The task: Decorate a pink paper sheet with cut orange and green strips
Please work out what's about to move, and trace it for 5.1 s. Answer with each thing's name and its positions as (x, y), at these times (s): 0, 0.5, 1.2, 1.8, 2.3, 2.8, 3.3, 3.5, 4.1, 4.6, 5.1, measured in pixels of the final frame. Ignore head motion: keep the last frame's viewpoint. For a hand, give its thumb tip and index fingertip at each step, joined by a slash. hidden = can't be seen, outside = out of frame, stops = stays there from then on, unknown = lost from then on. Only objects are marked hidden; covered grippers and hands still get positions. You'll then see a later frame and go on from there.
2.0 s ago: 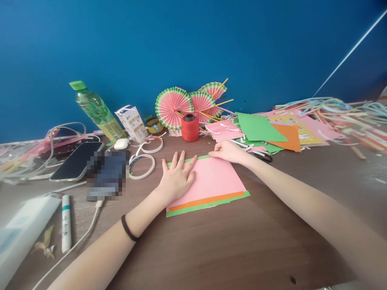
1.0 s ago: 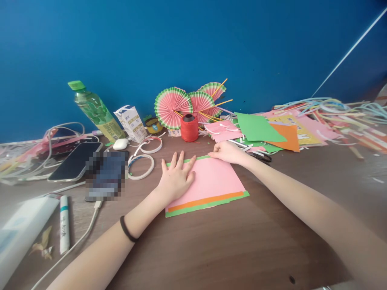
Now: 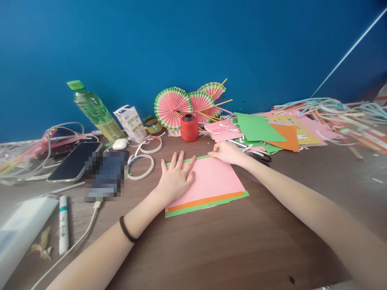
pink paper sheet with green and orange borders: (204, 184) (204, 184) (204, 184) (204, 184) (204, 184) (204, 184) (204, 184) (204, 184) (204, 184) (203, 183) (200, 174)
right hand: (209, 154)/(215, 157) (209, 154)/(215, 157) (210, 154)/(217, 157) (214, 153)/(221, 156) (214, 153)/(219, 155) (217, 153)/(222, 155) (222, 153)/(227, 155) (224, 153)/(229, 155) (201, 168)/(191, 158) (222, 158)/(217, 160) (218, 157)/(219, 155)

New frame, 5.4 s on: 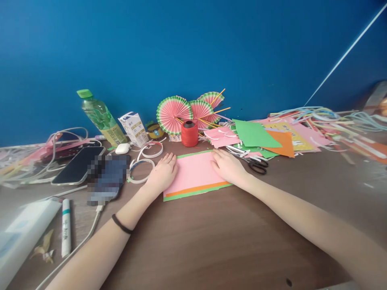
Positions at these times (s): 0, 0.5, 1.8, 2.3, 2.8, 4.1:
orange paper sheet: (281, 143) (281, 143) (274, 143) (261, 121) (237, 129) (191, 145)
green paper sheet: (253, 135) (253, 135) (253, 111) hidden hidden (250, 129)
purple paper sheet: hidden hidden (255, 129) (254, 133) (275, 135) (275, 135)
left hand: (177, 165)/(175, 156) (179, 168)/(175, 156) (174, 161)/(174, 153) (172, 161)/(176, 154) (180, 156)/(182, 149) (181, 155)/(180, 147)
right hand: (213, 161)/(212, 152) (215, 159)/(214, 154) (267, 123)/(263, 123) (262, 123)/(265, 124) (249, 114)/(244, 116) (205, 166)/(202, 160)

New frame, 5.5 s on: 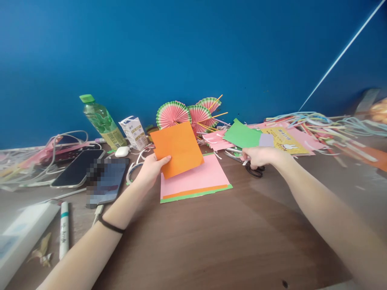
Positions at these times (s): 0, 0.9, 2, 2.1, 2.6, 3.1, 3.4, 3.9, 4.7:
orange paper sheet: (177, 149) (171, 145) (168, 140) stops
black-handled scissors: (249, 165) (238, 147) (206, 163) stops
left hand: (172, 157)/(171, 152) (167, 153)/(166, 147) stops
right hand: (256, 167)/(245, 162) (239, 154)/(231, 149) (201, 172)/(202, 168) (201, 172)/(202, 168) (201, 172)/(202, 168) (201, 172)/(203, 168) (201, 172)/(203, 168) (200, 171)/(204, 169) (200, 170)/(207, 170)

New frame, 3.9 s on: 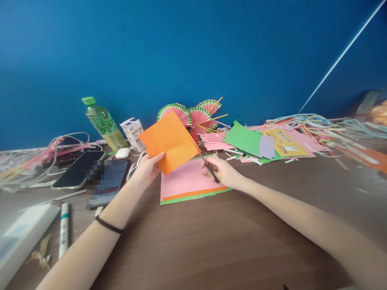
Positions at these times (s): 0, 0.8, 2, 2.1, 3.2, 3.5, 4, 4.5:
orange paper sheet: (169, 143) (170, 144) (178, 151) (180, 153) (181, 153) (181, 153) (187, 160) (187, 161)
left hand: (165, 155)/(165, 147) (165, 154)/(165, 148) (174, 160)/(174, 155) (175, 160)/(175, 155) (176, 162)/(176, 156) (176, 162)/(176, 156) (182, 167)/(182, 160) (182, 167)/(182, 160)
right hand: (201, 172)/(204, 171) (200, 172)/(207, 172) (204, 168)/(209, 171) (204, 168)/(209, 171) (203, 170)/(209, 171) (203, 168)/(210, 171) (206, 162)/(212, 167) (205, 164)/(211, 167)

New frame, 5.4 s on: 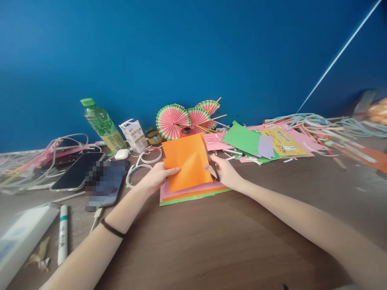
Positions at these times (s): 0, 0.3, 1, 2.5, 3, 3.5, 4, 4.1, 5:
orange paper sheet: (187, 163) (190, 167) (191, 167) (199, 151) (175, 143) (168, 139) (172, 144) stops
black-handled scissors: (210, 161) (213, 160) (213, 162) (223, 158) (210, 161) (208, 163) stops
left hand: (183, 170)/(183, 163) (184, 173)/(186, 166) (186, 174)/(187, 168) (189, 171)/(195, 166) (171, 157)/(169, 148) (161, 152)/(160, 144) (164, 156)/(164, 148) stops
right hand: (202, 167)/(211, 169) (205, 163)/(210, 167) (204, 164)/(210, 166) (210, 161)/(209, 155) (203, 165)/(205, 165) (201, 169)/(204, 169) (201, 174)/(204, 171) stops

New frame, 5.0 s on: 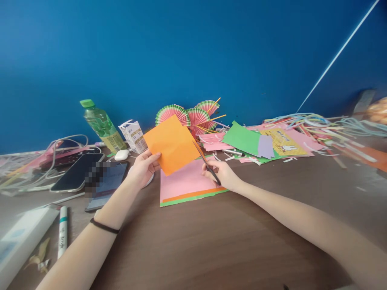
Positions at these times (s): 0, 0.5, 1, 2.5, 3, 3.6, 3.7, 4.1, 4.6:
orange paper sheet: (172, 145) (170, 145) (168, 143) (178, 151) (179, 151) (163, 147) (165, 149) (176, 159) (178, 161)
black-handled scissors: (207, 165) (207, 166) (206, 165) (208, 166) (208, 165) (220, 166) (222, 165) (218, 168) (215, 170)
left hand: (162, 154)/(163, 148) (161, 154)/(160, 146) (161, 153)/(159, 145) (170, 160)/(172, 153) (171, 159)/(171, 153) (155, 152)/(154, 144) (157, 153)/(156, 146) (167, 157)/(166, 151) (169, 159)/(169, 151)
right hand: (201, 176)/(205, 174) (200, 176)/(206, 174) (200, 177)/(205, 175) (201, 174)/(204, 173) (201, 174)/(205, 174) (219, 176)/(223, 178) (221, 174)/(224, 176) (218, 178)/(217, 180) (216, 182)/(216, 183)

